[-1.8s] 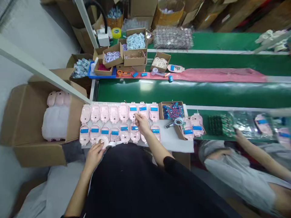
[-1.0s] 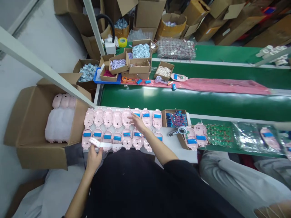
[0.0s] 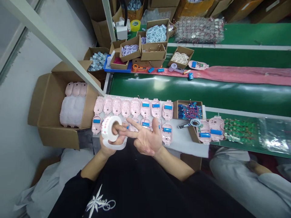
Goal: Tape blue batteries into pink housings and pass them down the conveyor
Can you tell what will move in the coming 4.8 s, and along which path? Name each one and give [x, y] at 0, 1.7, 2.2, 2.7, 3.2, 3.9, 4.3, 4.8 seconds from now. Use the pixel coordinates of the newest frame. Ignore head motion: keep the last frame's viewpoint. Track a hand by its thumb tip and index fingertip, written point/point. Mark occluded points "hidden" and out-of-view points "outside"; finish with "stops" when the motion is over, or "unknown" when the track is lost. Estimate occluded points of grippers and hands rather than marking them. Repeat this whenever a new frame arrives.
white tape roll: [110, 128] [96, 134] [129, 126] [138, 130] [137, 129] [112, 126] [100, 135] [101, 132]
blue battery: hidden hidden [171, 139] [161, 147] [147, 128] [139, 100] [133, 104] [134, 105]
left hand: [124, 135]/[116, 135] [116, 132]/[108, 128] [134, 129]/[136, 124] [134, 134]/[139, 132] [135, 134]/[138, 131] [115, 131]/[116, 127] [104, 138]/[104, 135] [104, 136]/[105, 133]
right hand: [143, 119]/[125, 120] [186, 106]/[184, 104] [170, 131]/[166, 132] [160, 142]/[152, 137] [143, 134]/[141, 123] [137, 101]/[139, 96] [136, 105]/[133, 103] [136, 106]/[133, 103]

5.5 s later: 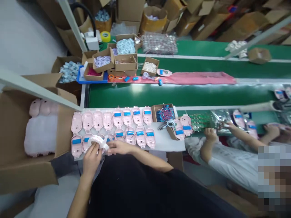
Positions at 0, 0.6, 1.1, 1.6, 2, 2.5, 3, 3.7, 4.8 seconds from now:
white tape roll: [97, 142] [113, 148] [118, 147] [124, 144] [124, 145] [112, 148] [78, 162] [77, 151] [111, 133]
blue battery: hidden hidden [162, 107] [147, 139] [134, 147] [120, 134] [106, 116] [108, 117] [108, 117]
left hand: [99, 148]/[100, 145] [118, 150]/[120, 145] [122, 151]/[125, 146] [120, 150]/[125, 147] [123, 152]/[125, 148] [114, 156]/[116, 149] [83, 167]/[83, 162] [79, 158]/[78, 151] [117, 137]/[118, 131]
right hand: [108, 149]/[107, 143] [162, 111]/[162, 108] [165, 110]/[162, 105] [147, 144]/[145, 133] [133, 153]/[128, 140] [121, 132]/[120, 129] [108, 119]/[106, 115] [104, 119]/[104, 117] [173, 110]/[156, 111]

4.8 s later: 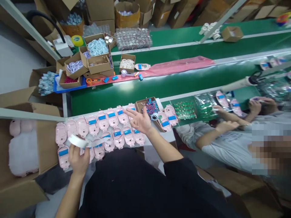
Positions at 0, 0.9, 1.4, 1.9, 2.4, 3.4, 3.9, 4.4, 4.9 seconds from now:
white tape roll: [79, 142] [80, 145] [79, 153] [95, 147] [100, 146] [53, 182] [51, 177] [59, 153] [84, 145]
blue battery: hidden hidden hidden [136, 114] [107, 143] [79, 127] [80, 129] [81, 125] [81, 125]
left hand: [87, 145]/[85, 139] [89, 146]/[87, 140] [88, 154]/[85, 149] [95, 156]/[98, 149] [95, 158]/[104, 148] [57, 185]/[59, 179] [54, 181]/[57, 175] [59, 161]/[59, 155] [85, 148]/[84, 144]
right hand: [140, 106]/[124, 110] [124, 117]/[124, 111] [148, 100]/[151, 101] [137, 113]/[140, 115] [104, 150]/[103, 141] [81, 129]/[81, 126] [83, 128]/[82, 126] [67, 156]/[70, 157] [133, 114]/[134, 113]

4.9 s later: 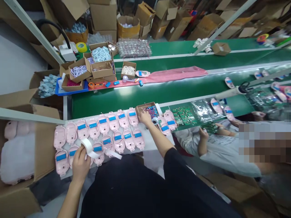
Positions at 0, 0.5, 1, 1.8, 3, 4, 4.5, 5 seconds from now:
white tape roll: [87, 147] [97, 148] [106, 151] [101, 158] [46, 184] [97, 142] [106, 141] [113, 147]
blue battery: hidden [141, 109] [125, 147] [107, 137] hidden [71, 130] stops
blue battery: hidden hidden hidden hidden hidden hidden [148, 110] [128, 147]
left hand: [88, 151]/[88, 146] [96, 155]/[99, 149] [103, 159]/[110, 152] [100, 164]/[104, 160] [49, 187]/[51, 183] [98, 148]/[100, 144] [105, 148]/[108, 144] [107, 155]/[117, 149]
right hand: [135, 118]/[135, 117] [143, 111]/[143, 108] [123, 142]/[120, 140] [104, 138]/[108, 131] [70, 135]/[71, 130] [143, 114]/[143, 112] [150, 111]/[146, 108] [124, 141]/[119, 134]

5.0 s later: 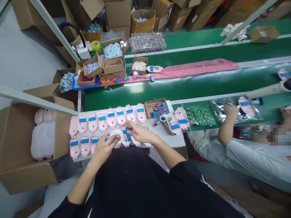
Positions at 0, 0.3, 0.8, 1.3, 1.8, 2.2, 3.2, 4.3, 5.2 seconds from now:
white tape roll: [116, 137] [117, 138] [105, 140] [70, 163] [71, 166] [68, 163] [149, 137] [184, 121] [182, 124]
blue battery: [128, 135] [124, 134] [111, 135] [69, 128] [71, 126] [73, 125] [75, 122] stops
pink housing: [145, 133] [145, 133] [145, 133] [145, 133] [145, 133] [145, 133] hidden hidden [143, 127]
left hand: [111, 143]/[120, 138] [109, 146]/[119, 143] [104, 145]/[110, 143] [63, 168]/[66, 164] [62, 171]/[64, 166] [59, 168]/[61, 165] [157, 146]/[155, 145] [182, 130]/[182, 125] [124, 144]/[122, 147]
right hand: [127, 132]/[122, 124] [121, 138]/[117, 131] [110, 128]/[113, 128] [71, 131]/[71, 127] [75, 126]/[77, 125] [73, 125]/[74, 124] [164, 149]/[161, 145] [161, 181]/[162, 175] [146, 135]/[145, 137]

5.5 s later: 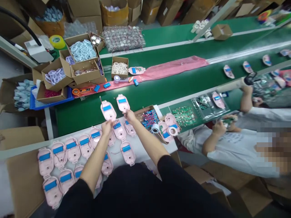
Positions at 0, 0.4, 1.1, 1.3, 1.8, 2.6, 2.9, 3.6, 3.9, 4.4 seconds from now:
blue battery: [95, 134] [95, 134] [95, 134] [95, 134] [95, 134] [79, 123] [77, 114] stops
blue battery: [84, 141] [84, 141] [84, 141] [84, 141] [84, 141] [84, 141] [84, 141] [84, 141] [85, 142] [56, 122]
pink housing: [108, 111] [117, 103] stops
pink housing: [119, 130] [119, 130] [114, 131] [95, 114] [97, 110] stops
pink housing: [130, 127] [130, 127] [129, 129] [112, 111] [107, 106] stops
pink housing: [96, 137] [96, 137] [96, 137] [96, 137] [96, 137] [81, 127] [78, 116] stops
pink housing: [107, 134] [107, 134] [107, 134] [107, 134] [107, 134] [99, 123] [89, 112] stops
pink housing: [85, 145] [85, 145] [85, 145] [85, 145] [85, 145] [85, 145] [85, 145] [85, 147] [87, 146] [58, 125]
pink housing: [106, 163] [106, 163] [106, 163] [106, 163] [106, 163] [106, 163] [106, 163] [105, 163] [108, 162] [76, 122]
left hand: [111, 120]/[112, 121] [118, 116]/[118, 121] [113, 135]/[114, 140] [99, 121]/[99, 124] [98, 138]/[98, 144] [83, 136]/[83, 140] [80, 121]/[79, 123] [88, 155]/[85, 159] [87, 154]/[87, 159] [58, 133]/[60, 136]
right hand: [127, 108]/[125, 110] [133, 125]/[131, 129] [132, 138]/[133, 141] [115, 117]/[116, 121] [114, 134]/[117, 139] [102, 129]/[104, 133] [93, 116]/[93, 119] [104, 172]/[109, 176] [110, 169]/[115, 172] [80, 127]/[81, 129]

